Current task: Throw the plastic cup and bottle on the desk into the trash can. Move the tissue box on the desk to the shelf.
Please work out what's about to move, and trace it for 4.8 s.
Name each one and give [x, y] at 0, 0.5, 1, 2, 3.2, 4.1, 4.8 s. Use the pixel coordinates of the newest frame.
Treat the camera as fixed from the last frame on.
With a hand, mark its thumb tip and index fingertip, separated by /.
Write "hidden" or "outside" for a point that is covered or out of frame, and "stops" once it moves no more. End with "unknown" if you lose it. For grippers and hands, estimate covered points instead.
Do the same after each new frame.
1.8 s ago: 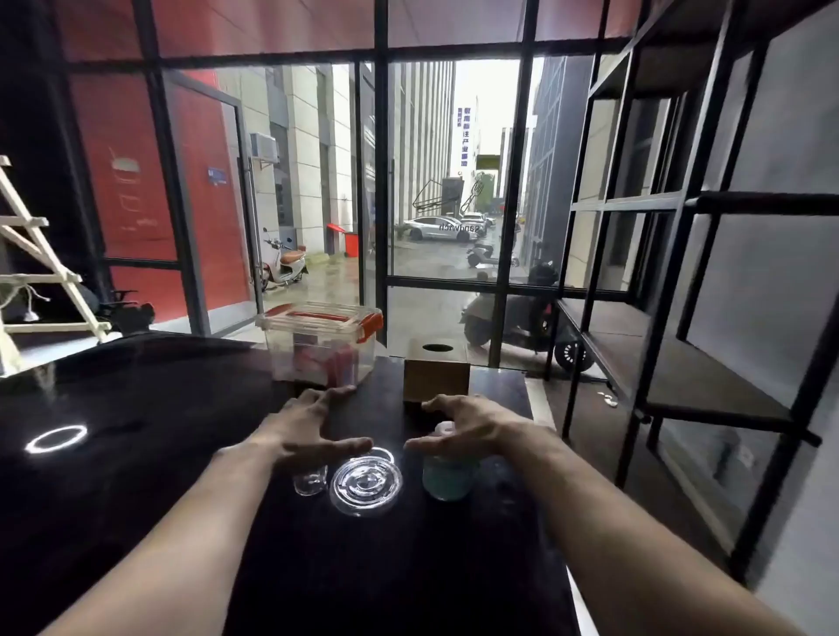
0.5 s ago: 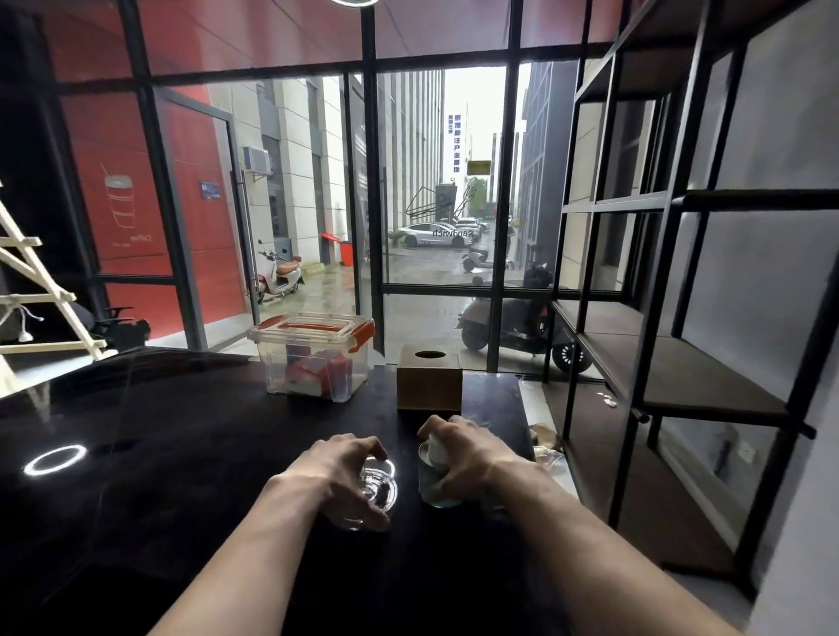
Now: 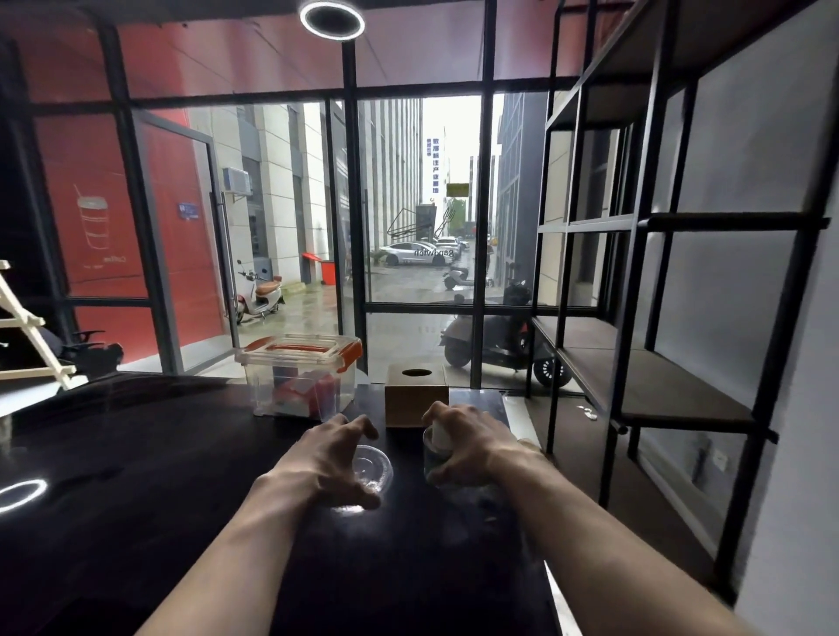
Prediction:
clear plastic cup: [363, 473] [467, 459] [689, 488] outside hidden hidden hidden
small plastic bottle: [440, 454] [559, 452] [784, 490] outside hidden hidden hidden
left hand: [383, 505]/[379, 432] [484, 494]/[480, 418] [720, 530]/[682, 452] outside/[569, 635] outside outside/[592, 598] outside/[711, 525]
right hand: [430, 478]/[427, 419] [550, 474]/[544, 412] [781, 514]/[746, 450] outside/[598, 620] outside outside/[633, 617] [760, 621]/[725, 532]

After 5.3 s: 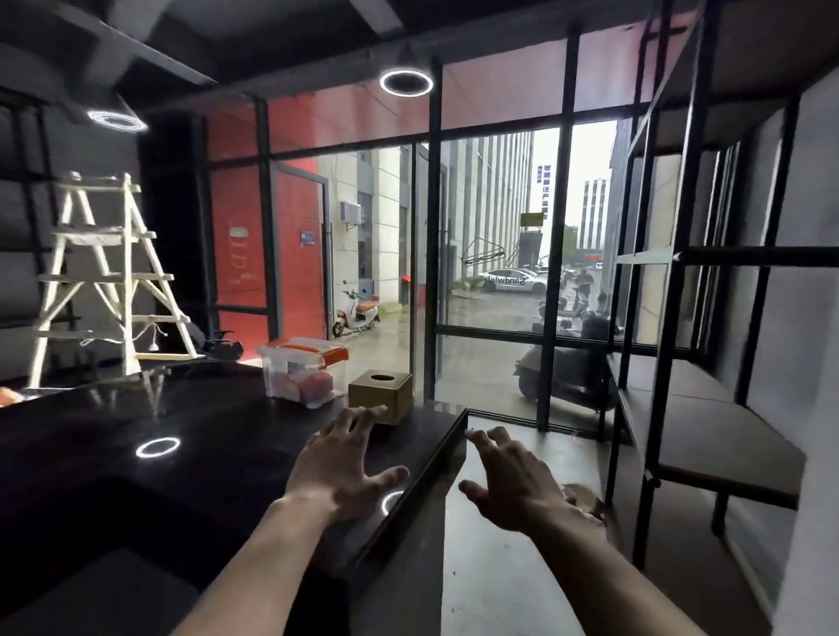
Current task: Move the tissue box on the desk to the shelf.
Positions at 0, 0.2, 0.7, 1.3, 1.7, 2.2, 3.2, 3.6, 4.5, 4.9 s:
wooden tissue box: [380, 396] [380, 396] [380, 396] [381, 398] [380, 390] [486, 403] [640, 468] [612, 408] [549, 341] [556, 334]
left hand: [409, 468]/[386, 401] [372, 440]/[344, 391] [336, 365]/[325, 366] [354, 383]/[356, 389] [356, 372]/[355, 382] [455, 384]/[459, 386] [605, 440]/[603, 441] [589, 387]/[586, 392] [539, 327]/[535, 332] [546, 324]/[546, 326]
right hand: [459, 479]/[467, 427] [428, 457]/[442, 414] [399, 407]/[423, 395] [388, 381]/[402, 397] [397, 379]/[402, 389] [504, 382]/[514, 395] [685, 451]/[687, 458] [637, 394]/[638, 400] [562, 329]/[563, 332] [566, 325]/[568, 327]

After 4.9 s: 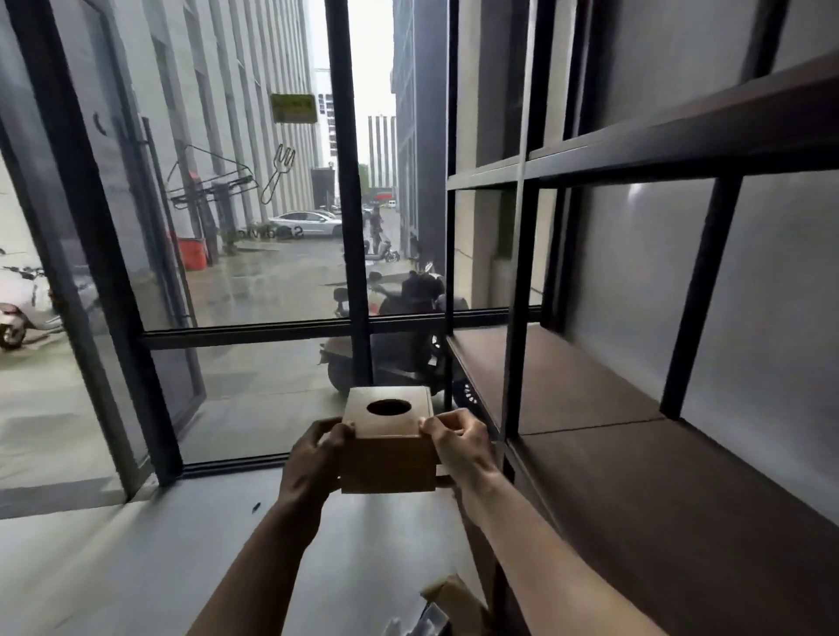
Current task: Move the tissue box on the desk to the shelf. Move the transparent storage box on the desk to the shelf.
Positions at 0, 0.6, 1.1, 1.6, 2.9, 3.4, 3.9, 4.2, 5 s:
wooden tissue box: [388, 439] [623, 425] [666, 485] [630, 517] stops
left hand: [348, 422]/[351, 421] [596, 401]/[601, 403] [642, 460]/[654, 463] [608, 500]/[619, 497] outside unknown
right hand: [421, 419]/[428, 423] [657, 433]/[663, 442] [689, 503]/[700, 511] [642, 539]/[657, 546] outside unknown

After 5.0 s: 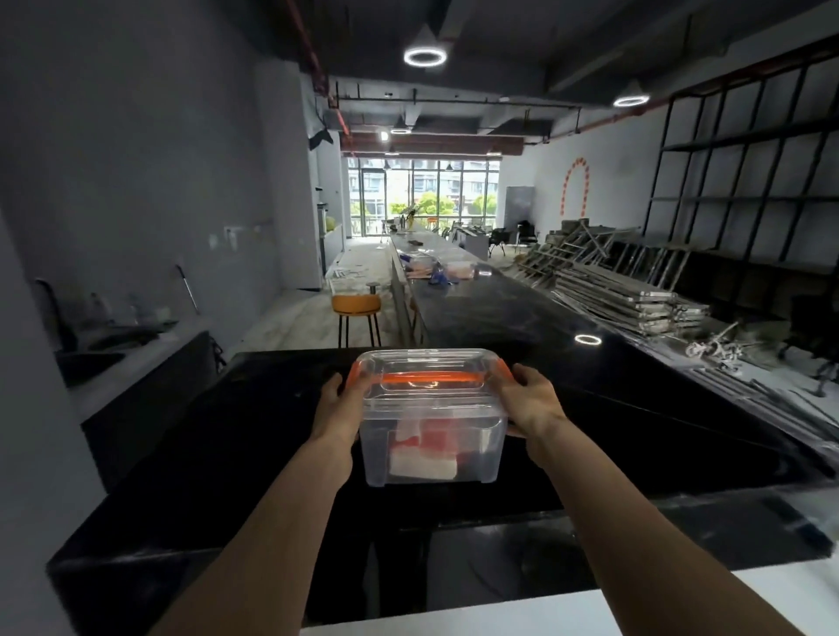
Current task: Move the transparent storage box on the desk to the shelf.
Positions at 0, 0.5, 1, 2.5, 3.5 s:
transparent storage box with orange handle: [430, 417] [350, 425] hidden hidden hidden
left hand: [378, 361]/[348, 371] [283, 384]/[263, 383] unknown
right hand: [479, 358]/[505, 368] [402, 369]/[432, 355] outside unknown

